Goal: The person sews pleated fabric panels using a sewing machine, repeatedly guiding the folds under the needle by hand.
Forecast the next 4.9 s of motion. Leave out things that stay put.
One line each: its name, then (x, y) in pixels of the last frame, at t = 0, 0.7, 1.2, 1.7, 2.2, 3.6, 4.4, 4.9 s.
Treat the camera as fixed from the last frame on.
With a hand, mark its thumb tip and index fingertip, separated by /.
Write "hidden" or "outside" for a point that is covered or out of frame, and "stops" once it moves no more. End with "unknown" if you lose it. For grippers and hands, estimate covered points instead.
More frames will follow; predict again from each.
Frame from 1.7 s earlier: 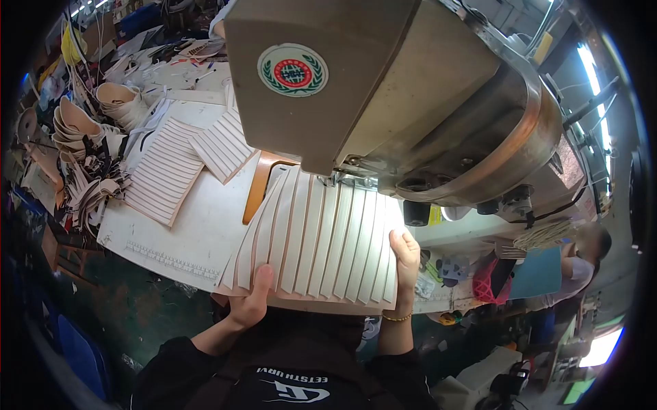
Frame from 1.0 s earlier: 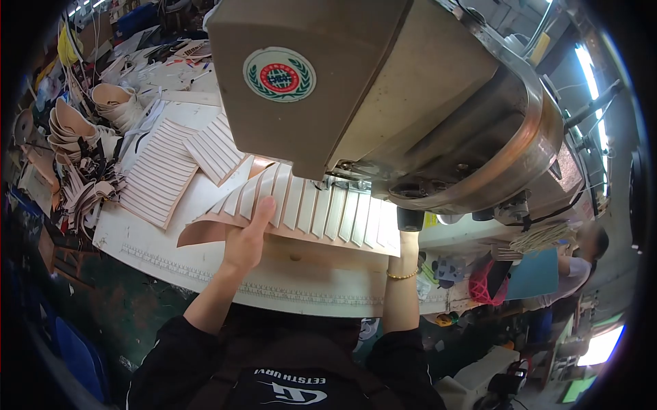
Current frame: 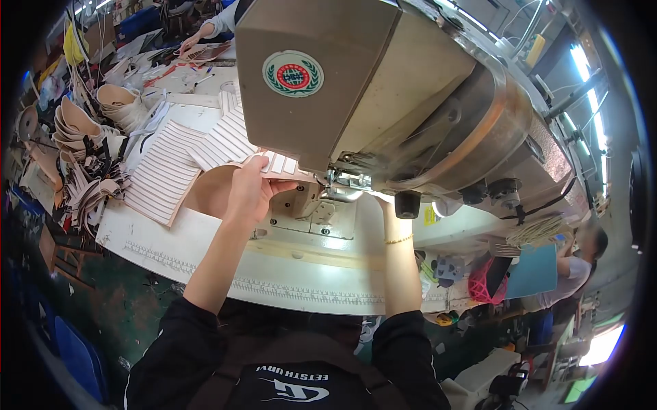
cream pleated fabric panel: (282, 166) (278, 263) (285, 236) (298, 231) (298, 231) (314, 205) (281, 165) (329, 258)
cream pleated fabric panel: (218, 146) (218, 146) (218, 146) (218, 146) (218, 146) (218, 146) (218, 146) (260, 224)
left hand: (268, 156)/(282, 154) (276, 242)/(272, 241) (228, 204)/(256, 204) (292, 291)/(293, 268) (297, 293)/(301, 286) (293, 216)/(300, 216) (253, 161)/(263, 154) (281, 330)/(297, 271)
right hand: (392, 173)/(383, 165) (335, 225)/(320, 225) (326, 224)/(324, 219) (337, 279)/(376, 241) (570, 244)/(576, 236) (376, 227)/(389, 217) (383, 201)/(383, 197) (375, 252)/(366, 238)

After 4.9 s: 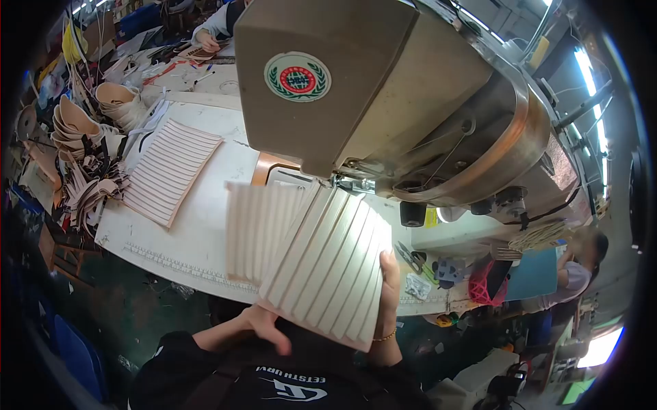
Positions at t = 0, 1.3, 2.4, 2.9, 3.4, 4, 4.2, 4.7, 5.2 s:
cream pleated fabric panel: (331, 261) (326, 214) (269, 188) (289, 252) (293, 232) (311, 219) (313, 209) (317, 191) (278, 189)
right hand: (378, 256)/(369, 242) (404, 199)/(399, 190) (395, 194)/(388, 188) (331, 239)/(327, 228) (332, 264)/(360, 237) (368, 257)/(375, 249) (370, 240)/(379, 234) (374, 208)/(389, 201) (370, 202)/(380, 202)

